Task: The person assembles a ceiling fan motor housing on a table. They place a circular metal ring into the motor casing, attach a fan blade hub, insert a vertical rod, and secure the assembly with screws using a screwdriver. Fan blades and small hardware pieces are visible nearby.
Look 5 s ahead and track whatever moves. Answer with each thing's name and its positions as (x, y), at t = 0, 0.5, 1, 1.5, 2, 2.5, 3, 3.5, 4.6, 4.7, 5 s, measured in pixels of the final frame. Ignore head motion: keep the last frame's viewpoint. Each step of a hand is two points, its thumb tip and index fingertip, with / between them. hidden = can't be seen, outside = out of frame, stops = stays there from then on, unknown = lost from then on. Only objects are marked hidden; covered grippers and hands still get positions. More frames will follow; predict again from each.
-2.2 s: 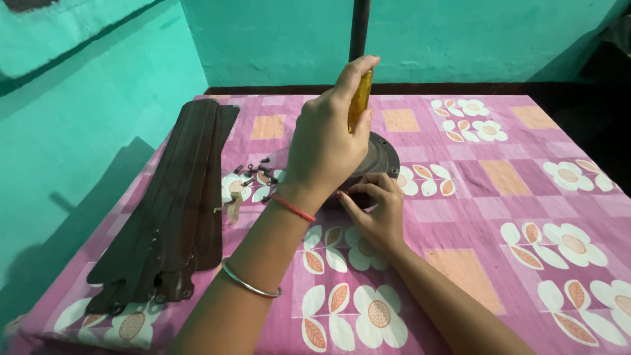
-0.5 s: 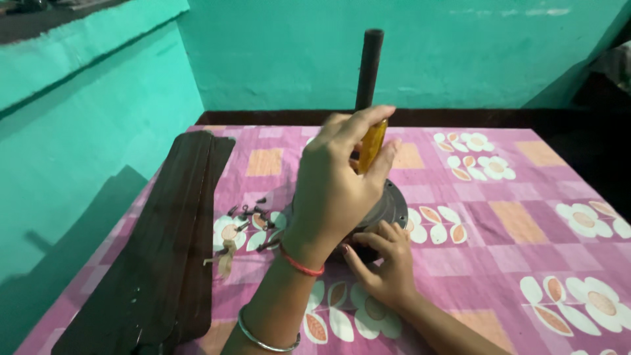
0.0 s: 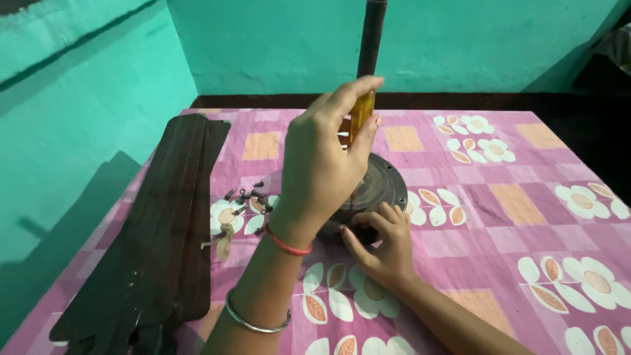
yellow-handled screwdriver: (359, 140) (359, 140) (362, 143) (371, 132) (378, 136) (374, 139) (366, 130) (374, 140) (363, 162) stops
left hand: (378, 116)/(375, 80) (386, 130)/(377, 79) (388, 127)/(387, 76) (393, 127)/(390, 86) (402, 123)/(388, 84) (401, 120)/(397, 81) (389, 126)/(380, 87) (399, 128)/(392, 81) (392, 123)/(386, 92) (386, 118)/(383, 88) (390, 121)/(384, 85)

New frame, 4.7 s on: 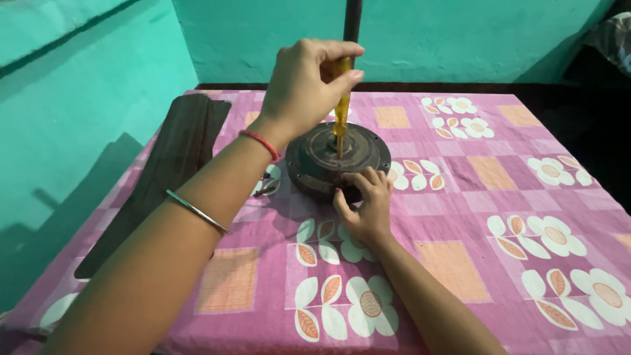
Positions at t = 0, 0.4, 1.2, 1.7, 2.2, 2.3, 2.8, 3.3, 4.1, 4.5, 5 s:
yellow-handled screwdriver: (342, 112) (345, 115) (342, 117) (343, 120) (336, 118) (338, 118) (346, 117) (348, 107) (340, 106) (336, 97) (336, 104)
left hand: (363, 75)/(361, 49) (367, 78)/(361, 45) (363, 80)/(357, 54) (363, 84)/(359, 46) (356, 82)/(348, 54) (357, 79)/(356, 46) (372, 96)/(367, 57) (374, 89)/(373, 48) (362, 87)/(364, 45) (359, 90)/(353, 43) (355, 92)/(345, 44)

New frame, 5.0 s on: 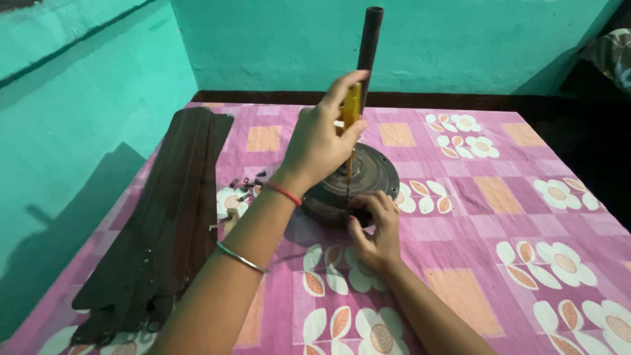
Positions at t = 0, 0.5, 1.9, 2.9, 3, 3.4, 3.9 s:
yellow-handled screwdriver: (351, 138) (263, 153) (282, 139) (292, 177) (292, 181) (295, 190) (295, 190)
round dark fan motor housing with rod: (350, 172) (346, 175) (335, 147) stops
left hand: (366, 119)/(357, 72) (292, 149)/(281, 163) (290, 156)/(290, 162) (287, 175)/(274, 156) (291, 178)/(279, 165) (296, 183)/(281, 178) (266, 166)/(267, 169)
right hand: (352, 219)/(356, 204) (388, 163)/(383, 182) (385, 156)/(393, 144) (394, 209)/(391, 205) (392, 204)/(390, 200) (390, 196)/(385, 191) (382, 184)/(383, 186)

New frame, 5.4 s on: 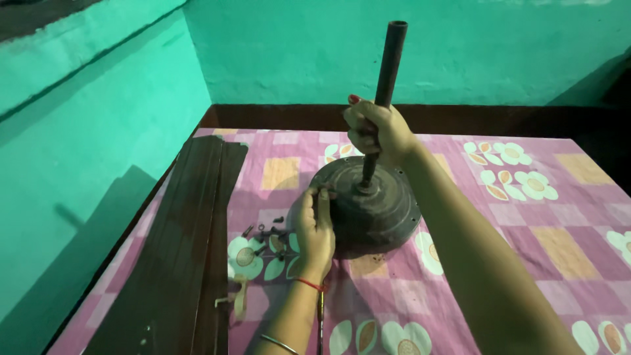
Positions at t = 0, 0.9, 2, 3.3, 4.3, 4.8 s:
left hand: (325, 195)/(329, 191) (335, 197)/(334, 187) (337, 181)/(333, 169) (354, 162)/(353, 159) (353, 162)/(352, 162) (361, 165)/(360, 163)
right hand: (352, 105)/(374, 123) (377, 126)/(364, 124) (395, 165)/(387, 157) (379, 166)/(379, 150) (381, 167)/(376, 154) (384, 161)/(383, 149)

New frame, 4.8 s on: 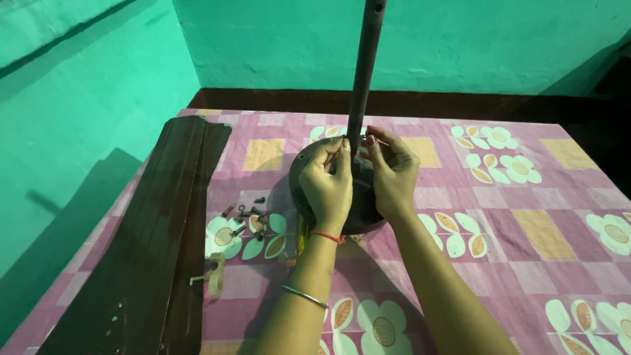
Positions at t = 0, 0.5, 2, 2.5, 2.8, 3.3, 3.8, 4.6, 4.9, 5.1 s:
small metal nut: (367, 139) (367, 137) (367, 137) (371, 137) (370, 137) (369, 136) hidden hidden hidden (375, 158)
left hand: (346, 144)/(344, 142) (353, 145)/(343, 142) (356, 148)/(346, 140) (358, 148)/(346, 140) (356, 149)/(347, 141) (356, 149)/(347, 140) (356, 147)/(346, 140) (356, 149)/(346, 141) stops
right hand: (369, 141)/(368, 128) (370, 141)/(369, 128) (371, 138)/(365, 132) (379, 137)/(370, 128) (374, 139)/(366, 130) (373, 139)/(368, 130) (374, 143)/(369, 133) (347, 207)/(346, 188) (362, 181)/(358, 169) (382, 156)/(381, 150)

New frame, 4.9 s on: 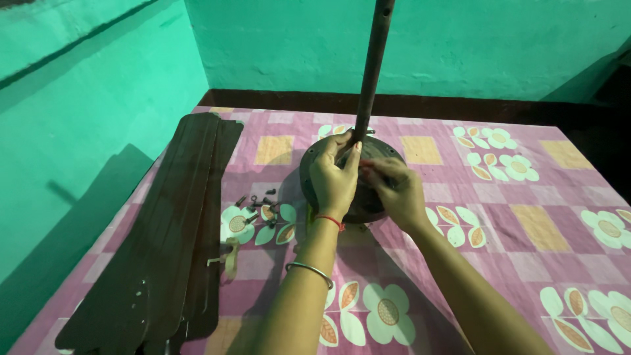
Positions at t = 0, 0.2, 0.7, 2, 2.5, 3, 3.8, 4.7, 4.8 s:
small metal nut: hidden (380, 153) (382, 131) (375, 132) stops
right hand: (367, 174)/(363, 163) (386, 151)/(385, 146) (388, 134)/(385, 124) (375, 137)/(373, 128) (379, 134)/(370, 131) (378, 133)/(371, 130) (379, 137)/(379, 123) stops

